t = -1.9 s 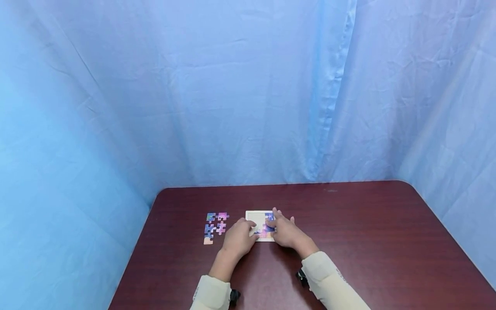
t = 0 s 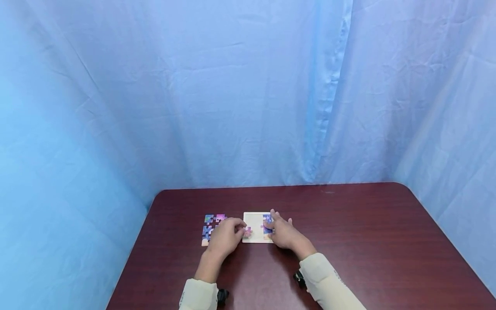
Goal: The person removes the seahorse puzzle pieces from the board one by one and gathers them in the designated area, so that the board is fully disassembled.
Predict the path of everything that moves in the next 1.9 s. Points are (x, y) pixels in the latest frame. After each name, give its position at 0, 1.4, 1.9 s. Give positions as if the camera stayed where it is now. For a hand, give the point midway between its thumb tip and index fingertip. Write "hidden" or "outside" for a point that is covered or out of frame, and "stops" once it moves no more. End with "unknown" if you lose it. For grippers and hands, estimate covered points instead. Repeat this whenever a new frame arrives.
pink and peach edge puzzle piece: (247, 233) (219, 242) (218, 243)
left hand: (250, 228) (220, 236) (220, 233)

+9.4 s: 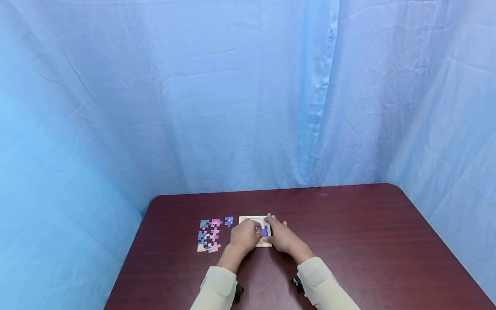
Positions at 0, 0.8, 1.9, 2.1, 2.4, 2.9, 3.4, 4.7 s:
purple edge puzzle piece with pink tab: (263, 231) (263, 231) (262, 231) (262, 230) (259, 229) (252, 228) (240, 229) (228, 229)
left hand: (264, 228) (264, 227) (263, 231) (262, 231) (260, 229) (254, 228) (241, 226) (231, 220)

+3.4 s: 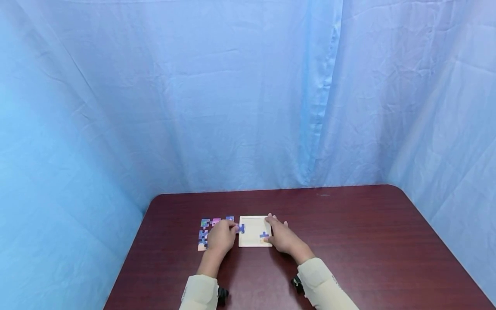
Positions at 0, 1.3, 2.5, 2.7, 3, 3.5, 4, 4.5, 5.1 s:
purple edge puzzle piece with pink tab: (241, 228) (229, 228) stops
yellow and blue corner puzzle piece: (264, 239) (264, 239) (265, 239) (265, 239) (265, 239) (265, 238) (265, 237) (263, 237) (251, 236)
left hand: (242, 226) (232, 219) (267, 237) (266, 237) (266, 238) (265, 236) (266, 235) (264, 232) (255, 231)

